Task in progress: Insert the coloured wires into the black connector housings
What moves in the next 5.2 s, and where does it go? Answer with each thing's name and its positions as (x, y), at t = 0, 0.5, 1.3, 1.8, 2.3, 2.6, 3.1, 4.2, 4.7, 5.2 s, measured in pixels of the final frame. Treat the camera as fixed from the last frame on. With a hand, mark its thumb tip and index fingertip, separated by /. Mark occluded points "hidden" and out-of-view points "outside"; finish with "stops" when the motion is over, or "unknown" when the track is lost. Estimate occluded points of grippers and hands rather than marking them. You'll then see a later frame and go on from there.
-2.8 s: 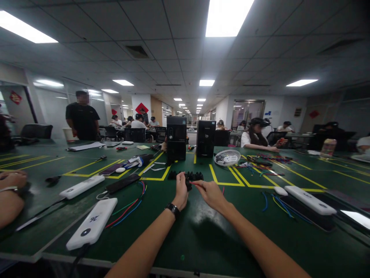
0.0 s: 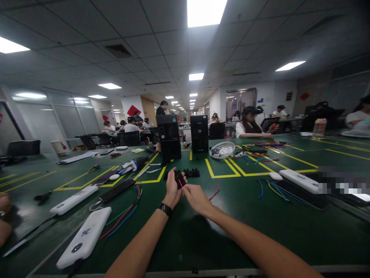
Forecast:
black connector housing: (179, 179) (179, 179) (181, 180) (186, 184) (202, 183) (206, 174) (203, 170) stops
red wire: (201, 198) (201, 198) (203, 203) (208, 187) (218, 177) (225, 174) (223, 173) (223, 173) (224, 172) (217, 204)
left hand: (173, 170)/(175, 168) (174, 171)/(174, 168) (177, 171)/(175, 168) (180, 174)/(183, 174) (186, 177)/(185, 176) (179, 177)/(179, 173) (188, 180)/(189, 177) (188, 180)/(188, 177) (185, 177)/(187, 175) (171, 172)/(169, 169)
right hand: (185, 187)/(184, 196) (184, 187)/(183, 197) (181, 189)/(180, 198) (192, 179)/(194, 181) (203, 187)/(206, 182) (208, 175)/(211, 175) (204, 173)/(205, 171) (204, 172)/(205, 172) (208, 165)/(208, 167) (195, 210)/(198, 215)

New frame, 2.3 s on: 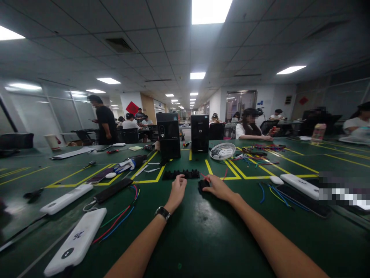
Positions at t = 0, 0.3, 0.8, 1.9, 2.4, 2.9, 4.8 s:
black connector housing: (203, 185) (207, 175) (204, 171) (203, 171) (207, 171) (205, 172) hidden
red wire: (220, 179) (226, 177) (224, 175) (224, 175) (225, 174) (218, 208) (221, 203)
row of black connector housings: (182, 175) (182, 175) (182, 175) (182, 175) (182, 175) (182, 175) (238, 173)
left hand: (186, 179)/(186, 177) (180, 179)/(179, 174) (189, 182)/(189, 178) (189, 182)/(189, 179) (186, 178)/(187, 177) (170, 173)/(169, 169) (221, 163)/(216, 163)
right hand: (204, 190)/(207, 184) (209, 176)/(212, 177) (204, 174)/(206, 173) (204, 174)/(206, 174) (209, 166)/(208, 169) (195, 214)/(198, 219) (192, 226)/(196, 226)

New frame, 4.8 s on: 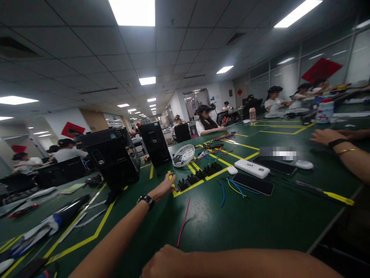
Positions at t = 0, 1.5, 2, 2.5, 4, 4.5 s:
row of black connector housings: (197, 177) (201, 174) (204, 173) stops
black connector housing: hidden hidden hidden (141, 229) (136, 219) (135, 217)
short blue wire: (223, 193) (223, 193) (223, 193) hidden (130, 237) (132, 243)
left hand: (175, 174)/(173, 173) (64, 266)/outside (150, 225)/(148, 209) (145, 228)/(144, 215) (131, 212)/(131, 210) (135, 217)/(135, 207)
right hand: outside (197, 182)/(191, 175) (159, 227)/(152, 209) (217, 180)/(215, 179) (133, 224)/(140, 224) (137, 230)/(145, 229)

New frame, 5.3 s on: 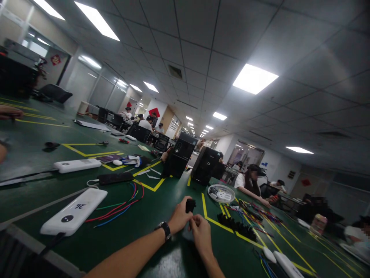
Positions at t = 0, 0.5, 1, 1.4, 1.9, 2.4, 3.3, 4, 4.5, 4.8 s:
left hand: (190, 214)/(193, 200) (190, 214)/(195, 200) (191, 213)/(195, 197) (193, 214)/(197, 198) (187, 192)/(189, 196) (183, 192)/(184, 192) (185, 189)/(185, 186) (185, 190)/(185, 190) (183, 191)/(183, 188) (183, 192)/(182, 188)
right hand: (191, 217)/(190, 226) (192, 216)/(191, 226) (193, 216)/(189, 224) (194, 217)/(189, 223) (186, 218)/(183, 230) (186, 215)/(182, 224) (191, 214)/(186, 225) (188, 217)/(183, 229) (187, 217)/(183, 230) (184, 218)/(179, 231)

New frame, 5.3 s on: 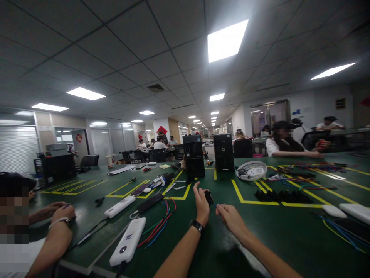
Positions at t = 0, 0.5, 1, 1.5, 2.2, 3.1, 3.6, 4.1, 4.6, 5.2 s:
left hand: (200, 188)/(198, 184) (202, 189)/(201, 185) (202, 190)/(203, 189) (203, 189)/(202, 186) (208, 188)/(207, 186) (203, 185)/(203, 183) stops

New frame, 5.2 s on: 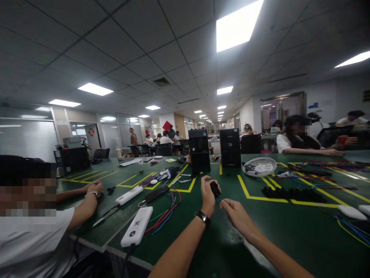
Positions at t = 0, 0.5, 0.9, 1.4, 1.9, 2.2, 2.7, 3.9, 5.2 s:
black connector housing: (214, 189) (215, 188) (215, 188) (216, 191) (215, 190) (218, 191) (215, 189) (218, 192) (212, 204)
short blue wire: (220, 200) (220, 201) (220, 202) (220, 203) (218, 201) hidden hidden hidden (235, 213)
right hand: (220, 202)/(221, 210) (221, 201)/(221, 210) (223, 198)/(222, 207) (220, 203)/(222, 212) (221, 202)/(221, 211) (220, 204)/(220, 214) (221, 202)/(221, 212) (222, 203)/(223, 212) (231, 198)/(239, 209)

